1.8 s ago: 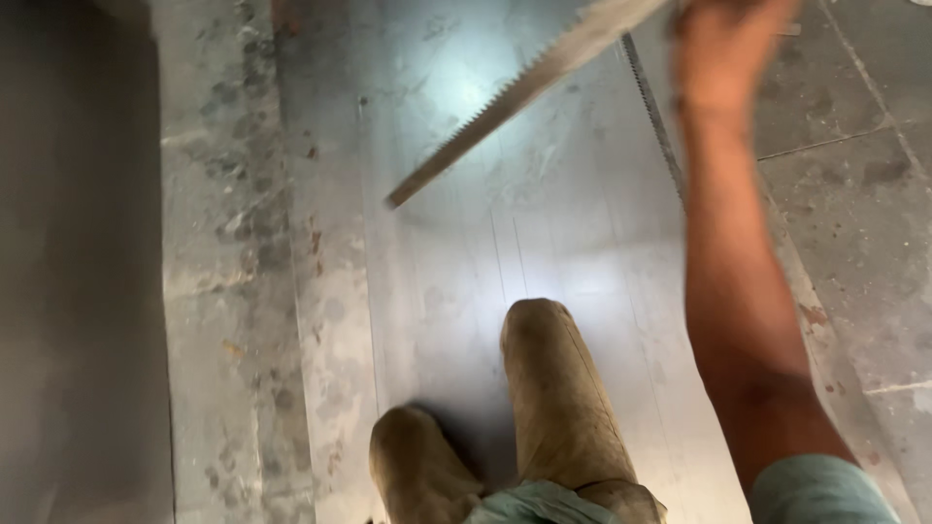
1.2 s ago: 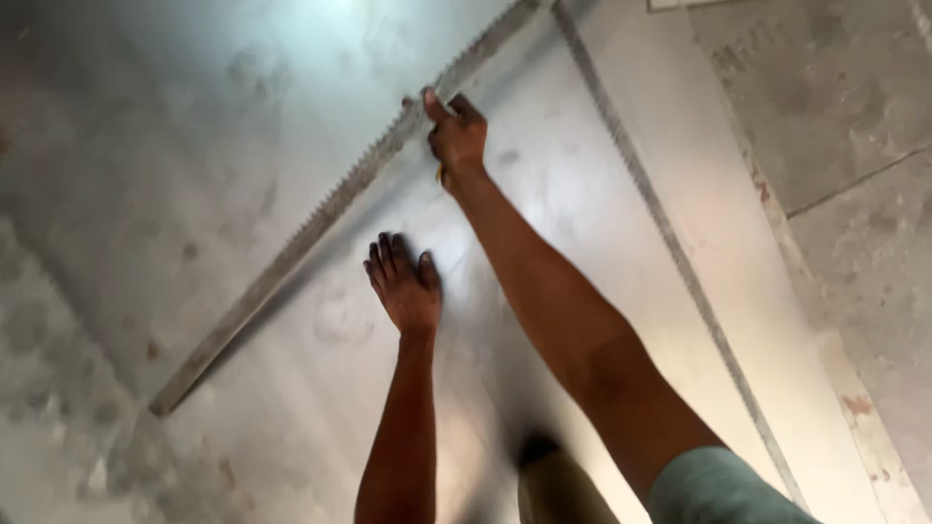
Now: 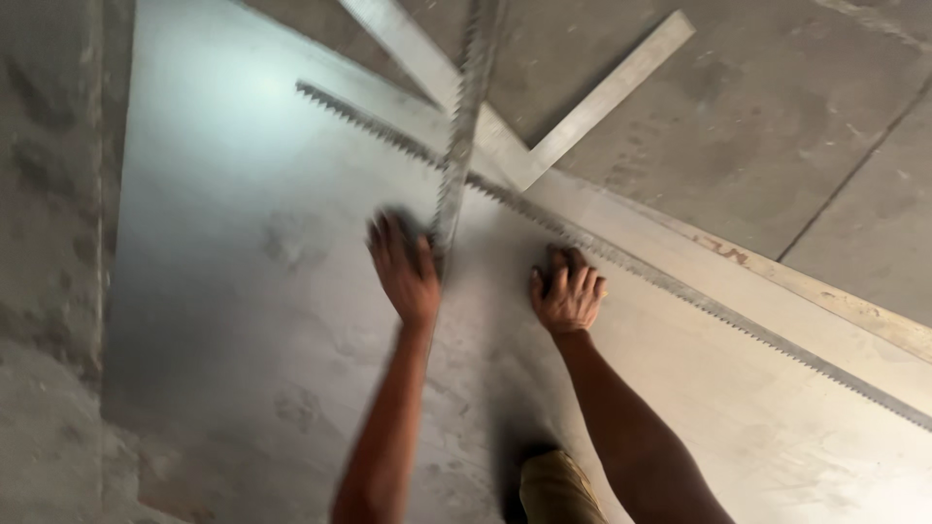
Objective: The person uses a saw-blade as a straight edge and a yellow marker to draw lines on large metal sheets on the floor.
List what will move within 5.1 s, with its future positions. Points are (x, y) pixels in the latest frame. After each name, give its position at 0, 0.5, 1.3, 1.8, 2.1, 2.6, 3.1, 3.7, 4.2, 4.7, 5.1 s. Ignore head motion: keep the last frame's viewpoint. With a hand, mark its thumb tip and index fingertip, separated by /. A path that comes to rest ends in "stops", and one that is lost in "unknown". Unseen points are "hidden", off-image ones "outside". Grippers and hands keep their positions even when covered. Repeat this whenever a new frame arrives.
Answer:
long toothed saw blade: (449, 211) (445, 200) (440, 300) (412, 325) (417, 341) (417, 356) (418, 346) (415, 345) (420, 354) (434, 329) (434, 332)
yellow marker: hidden hidden hidden hidden hidden hidden hidden hidden (382, 485) (446, 401) (495, 294)
left hand: (427, 248)/(399, 224) (455, 173)/(416, 124) (469, 281)/(455, 235) (455, 226)/(435, 182) (471, 264)/(466, 221) (457, 319)/(467, 281) (465, 284)/(471, 251) (464, 281)/(472, 252) (461, 313)/(468, 280) (458, 309)/(470, 268) (457, 313)/(470, 267)
right hand: (535, 270)/(554, 247) (536, 274)/(555, 254) (520, 414)/(539, 423) (373, 478)/(388, 494) (350, 482)/(361, 499) (349, 488)/(362, 501) (354, 484)/(364, 502) (355, 477)/(365, 493) (396, 482)/(417, 489) (445, 402)/(462, 395) (495, 307)/(502, 297)

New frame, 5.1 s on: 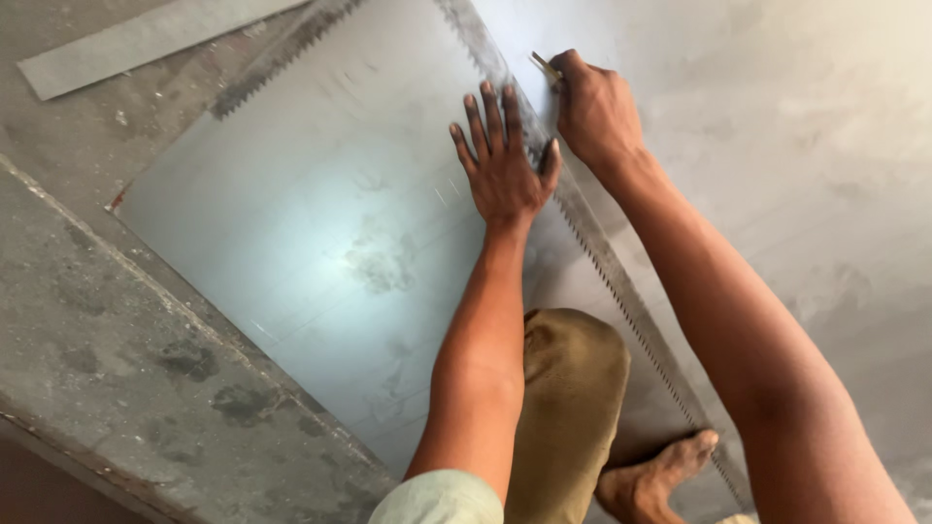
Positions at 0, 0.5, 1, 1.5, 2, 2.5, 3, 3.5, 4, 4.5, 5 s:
long toothed saw blade: (565, 196) (535, 145) (537, 147) (540, 159) (558, 191) (574, 212) (575, 226) (567, 219) (583, 244) (578, 251) (577, 252)
yellow marker: (549, 70) outside outside (486, 7) (628, 208) (657, 312) (713, 366) (744, 467) (706, 440) (666, 412) (673, 422)
left hand: (551, 145)/(504, 91) (546, 140)/(506, 87) (547, 145)/(506, 91) (546, 143)/(506, 93) (544, 142)/(507, 92) (538, 137)/(508, 96) (538, 135)/(501, 93) (529, 132)/(494, 88) (536, 145)/(488, 102) (512, 135)/(481, 95) (490, 130)/(466, 89)
right hand: (565, 80)/(557, 62) outside outside (500, 26)/(486, 7) (648, 236)/(632, 205) (675, 342)/(656, 308) (728, 388)/(713, 363) (753, 481)/(744, 454) (686, 400)/(708, 397) (662, 395)/(690, 400) (669, 402)/(698, 407)

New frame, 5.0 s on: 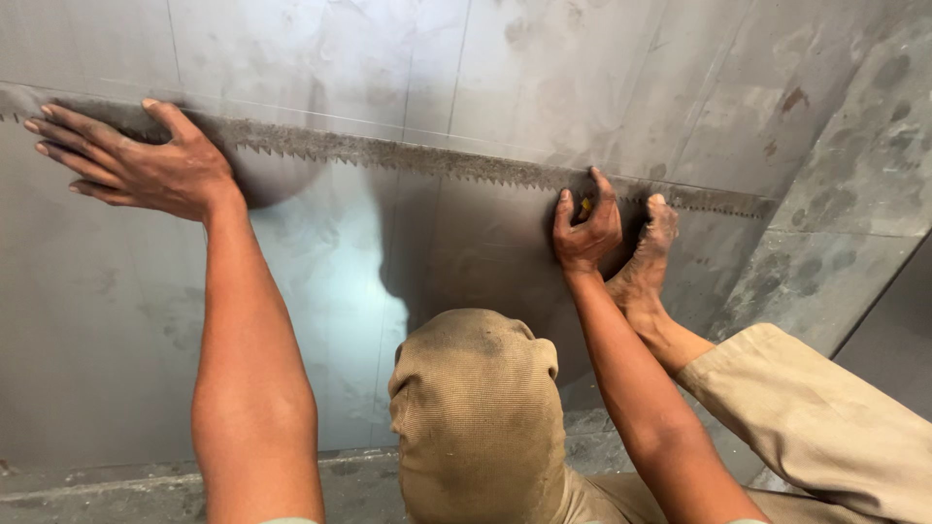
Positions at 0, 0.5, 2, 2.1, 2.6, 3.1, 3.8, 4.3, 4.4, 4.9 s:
long toothed saw blade: (328, 147) (319, 147) (182, 133) (197, 138) (255, 135) (309, 131) (314, 152) (311, 149) (315, 142) (325, 154)
yellow marker: (585, 207) (578, 205) hidden outside (456, 126) (665, 177) (582, 199) (582, 196) (585, 194) (589, 203)
left hand: (150, 117)/(52, 110) (150, 108)/(46, 114) (133, 107)/(48, 103) (136, 108)/(53, 104) (134, 100)/(38, 100) (136, 101)/(55, 95) (142, 108)/(42, 125) (156, 106)/(46, 117) (164, 100)/(57, 108) (153, 109)/(62, 116)
right hand: (568, 191)/(595, 169) (564, 191)/(588, 171) outside outside (503, 136)/(445, 124) (700, 193)/(655, 169) (560, 198)/(588, 173) (564, 198)/(590, 179) (565, 196)/(591, 175) (569, 201)/(600, 179)

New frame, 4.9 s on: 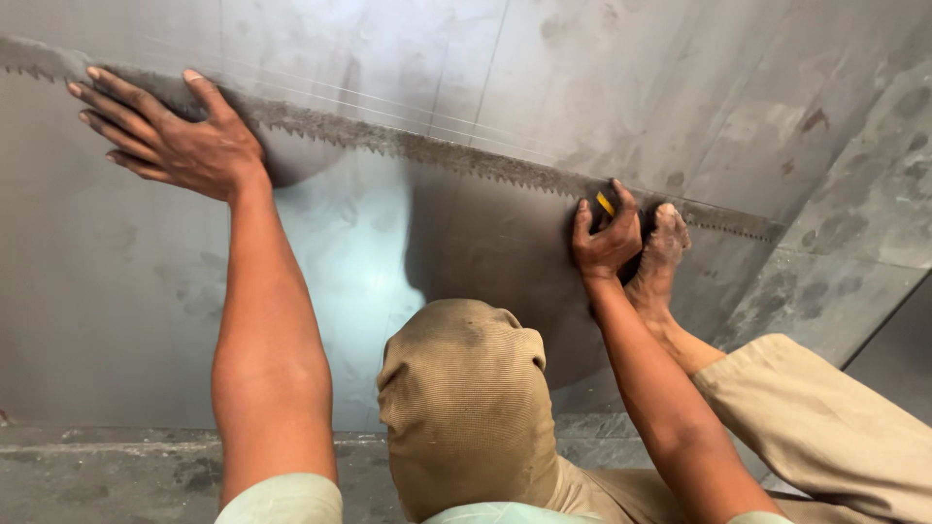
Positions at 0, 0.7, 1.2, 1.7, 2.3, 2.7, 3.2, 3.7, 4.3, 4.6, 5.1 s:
long toothed saw blade: (349, 132) (322, 121) (256, 118) (211, 106) (293, 122) (328, 117) (346, 138) (343, 143) (351, 148) stops
yellow marker: (604, 204) (564, 171) outside (234, 44) (417, 109) (579, 161) (606, 190) (595, 216) stops
left hand: (183, 75)/(94, 73) (186, 71)/(85, 71) (177, 72)/(82, 70) (168, 77)/(79, 66) (173, 78)/(79, 66) (179, 79)/(99, 67) (192, 81)/(97, 91) (202, 94)/(101, 96) (207, 92)/(115, 90) (192, 89)/(109, 87) (193, 89)/(111, 88)
right hand: (584, 200)/(617, 180) (548, 170)/(560, 151) outside outside (471, 114)/(415, 102) (620, 184)/(574, 156) (615, 192)/(630, 175) (582, 209)/(603, 193) (584, 208)/(609, 190) stops

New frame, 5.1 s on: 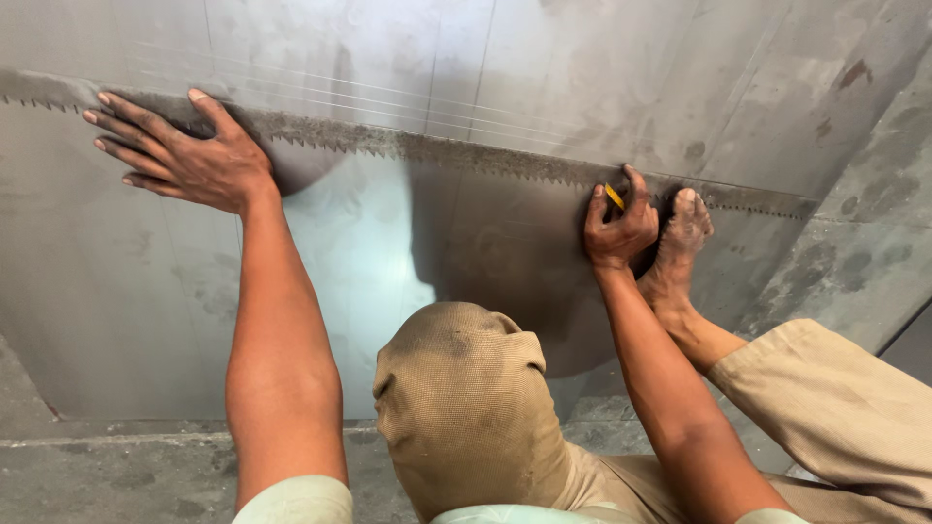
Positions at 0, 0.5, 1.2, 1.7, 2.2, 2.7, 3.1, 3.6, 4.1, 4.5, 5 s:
long toothed saw blade: (357, 140) (338, 133) (249, 136) (219, 123) (262, 129) (326, 123) (348, 126) (360, 160) (349, 164) (359, 154) (357, 160)
yellow marker: (613, 196) (613, 186) outside (314, 79) (533, 137) (589, 147) (681, 142) (602, 213) (598, 210) (609, 216) (604, 216)
left hand: (189, 92)/(109, 97) (190, 89)/(88, 96) (172, 95)/(79, 100) (178, 99)/(98, 92) (174, 96)/(80, 93) (178, 93)/(98, 91) (193, 88)/(106, 98) (199, 118)/(112, 132) (193, 125)/(105, 133) (214, 113)/(123, 117) (194, 121)/(122, 125)
right hand: (599, 186)/(628, 166) (583, 172)/(607, 156) outside unknown

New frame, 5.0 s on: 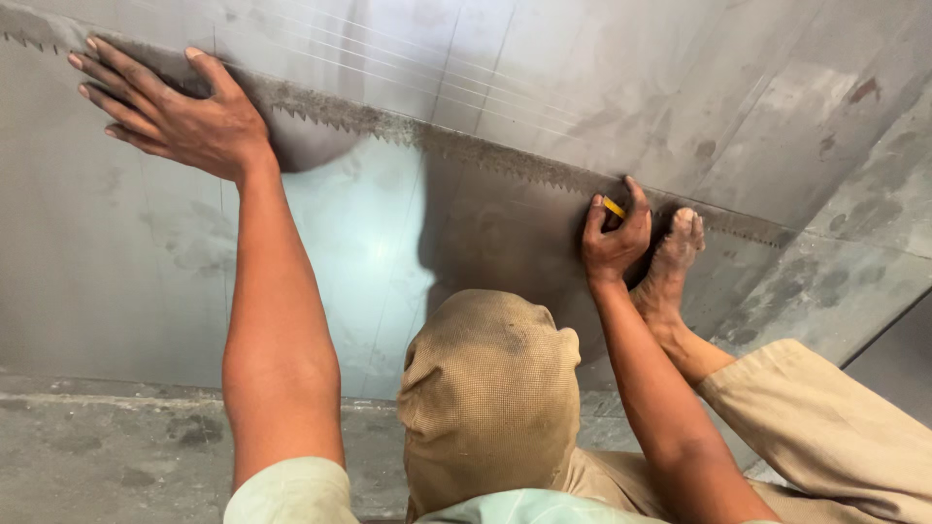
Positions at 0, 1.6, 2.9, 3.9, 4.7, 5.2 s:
long toothed saw blade: (364, 119) (257, 97) (353, 105) (349, 178) (367, 173) (368, 178)
yellow marker: (613, 208) hidden (709, 170) hidden (605, 250) (603, 253)
left hand: (185, 55)/(101, 48) (177, 57)/(90, 38) (178, 43)/(93, 37) (223, 135)/(128, 138) (243, 129)/(142, 129) (228, 127)/(132, 128)

